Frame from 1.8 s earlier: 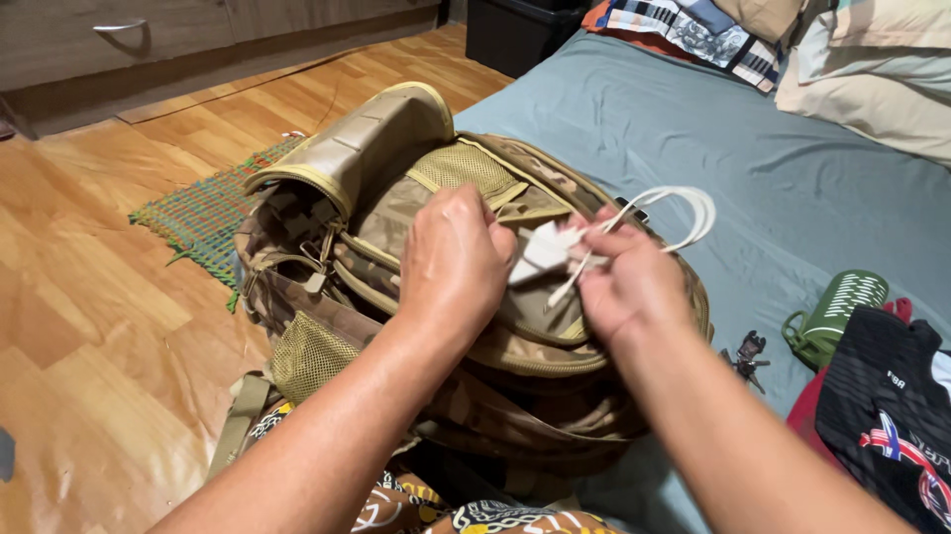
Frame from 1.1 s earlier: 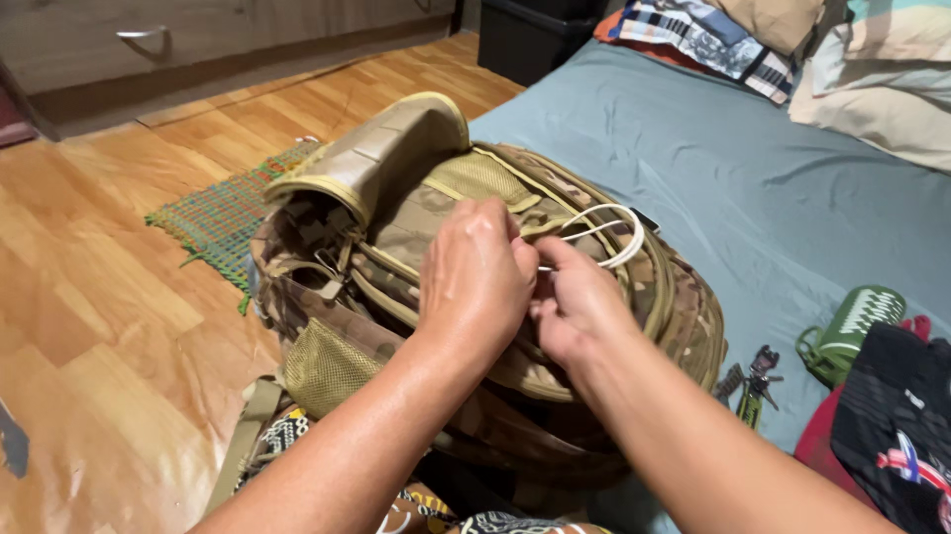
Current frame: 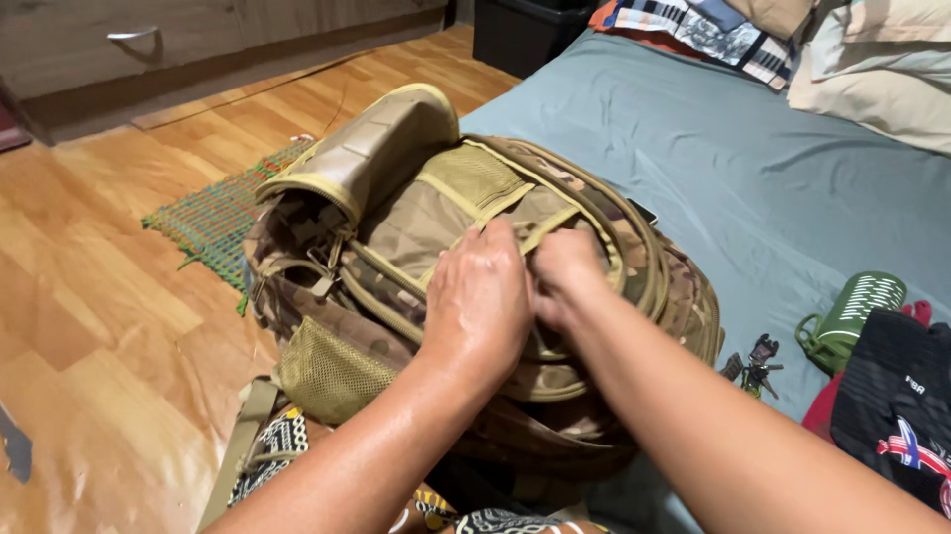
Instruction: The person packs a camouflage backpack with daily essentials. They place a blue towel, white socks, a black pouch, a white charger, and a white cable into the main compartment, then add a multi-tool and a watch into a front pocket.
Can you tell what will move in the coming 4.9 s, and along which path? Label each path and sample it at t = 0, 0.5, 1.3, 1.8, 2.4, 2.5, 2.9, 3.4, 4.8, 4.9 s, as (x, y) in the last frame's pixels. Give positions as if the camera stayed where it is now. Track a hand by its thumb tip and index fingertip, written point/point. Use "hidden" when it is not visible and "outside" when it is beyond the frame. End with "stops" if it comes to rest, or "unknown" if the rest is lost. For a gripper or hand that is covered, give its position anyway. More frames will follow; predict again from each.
white charger with cable: (538, 264) (520, 287) stops
keys with green and black strap: (756, 369) (756, 369) (752, 373) (814, 282) (603, 256) (570, 240) (567, 280) (561, 264) (525, 215) (528, 227)
left hand: (517, 260)/(501, 249) (520, 219)/(505, 165) (516, 260)/(508, 222) (582, 256)/(587, 220) (572, 222)/(594, 237) (555, 215)/(582, 230) (571, 236)/(591, 244) (480, 210)/(466, 202) (496, 175)/(490, 170) (497, 175)/(493, 168)
right hand: (534, 227)/(521, 230) (718, 231)/(707, 234) (741, 405)/(741, 411) (902, 271)/(866, 265) (622, 267)/(608, 237) (578, 278)/(584, 248) (576, 286)/(572, 253) (574, 248)/(574, 233) (532, 215)/(529, 195) (535, 229)/(533, 212)

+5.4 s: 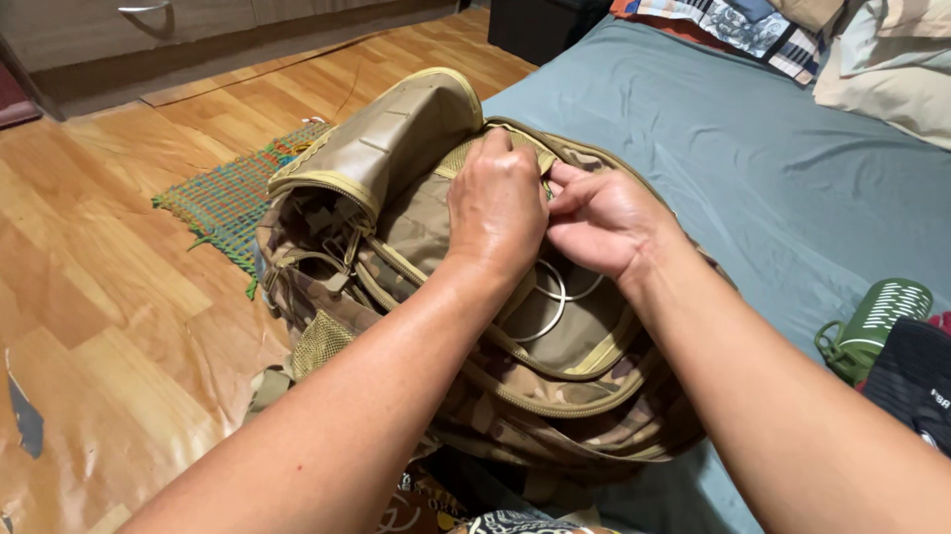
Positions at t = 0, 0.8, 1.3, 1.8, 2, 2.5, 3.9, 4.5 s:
keys with green and black strap: (551, 190) (545, 195) (543, 189) (563, 195) (531, 203) (580, 206) (560, 186) (551, 180)
left hand: (532, 183)/(528, 176) (530, 190)/(525, 187) (526, 183)/(524, 179) (516, 206)/(504, 192) (512, 204)/(506, 203) (500, 187)/(505, 203) (525, 156)/(515, 151) (526, 173)/(521, 175)
right hand: (553, 202)/(533, 168) (532, 199)/(540, 195) (524, 197)/(531, 187) (575, 213)/(576, 189) (539, 215)/(541, 186) (619, 210)/(602, 186) (548, 154)/(543, 155) (553, 193)/(555, 173)

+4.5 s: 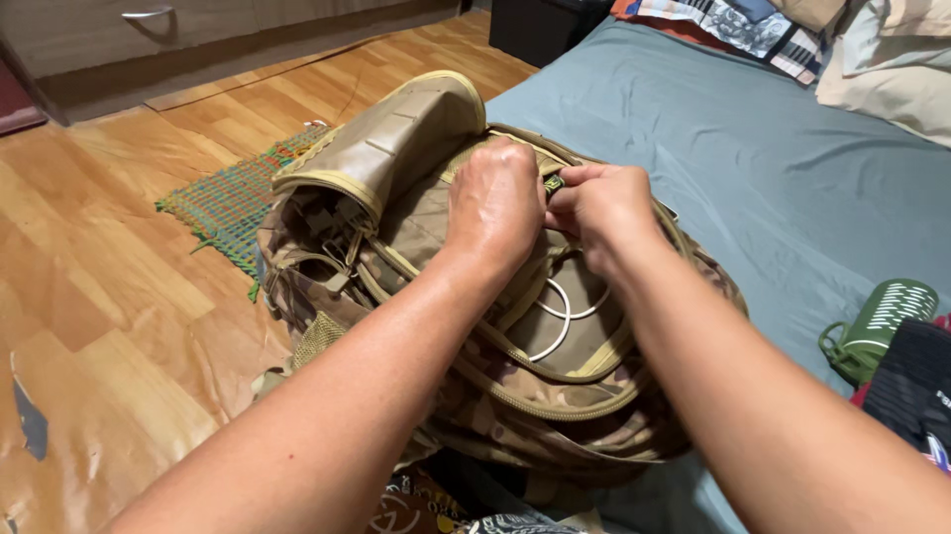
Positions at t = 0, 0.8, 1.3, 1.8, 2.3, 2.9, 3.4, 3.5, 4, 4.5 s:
metal wristwatch: hidden hidden (741, 417) (739, 417) (818, 349) (542, 258) (547, 278) (547, 276) (552, 279) (806, 252)
camouflage backpack: (501, 282) (505, 290) (502, 286) (502, 286) (499, 296) (502, 298) (501, 297) (500, 296) (505, 300) (504, 286)
left hand: (529, 179)/(523, 182) (532, 178)/(530, 180) (548, 219)/(538, 161) (494, 270)/(487, 212) (448, 272)/(447, 255) (447, 291)/(434, 260) (436, 264)/(430, 238) (427, 259)/(425, 238) (423, 278)/(429, 252) (501, 215)/(503, 198)
right hand: (556, 199)/(558, 178) (550, 229)/(535, 213) (778, 297)/(750, 264) (737, 442)/(751, 412) (789, 357)/(824, 384) (528, 258)/(520, 271) (530, 281)/(523, 287) (531, 280)/(524, 287) (538, 280)/(533, 289) (775, 246)/(777, 250)

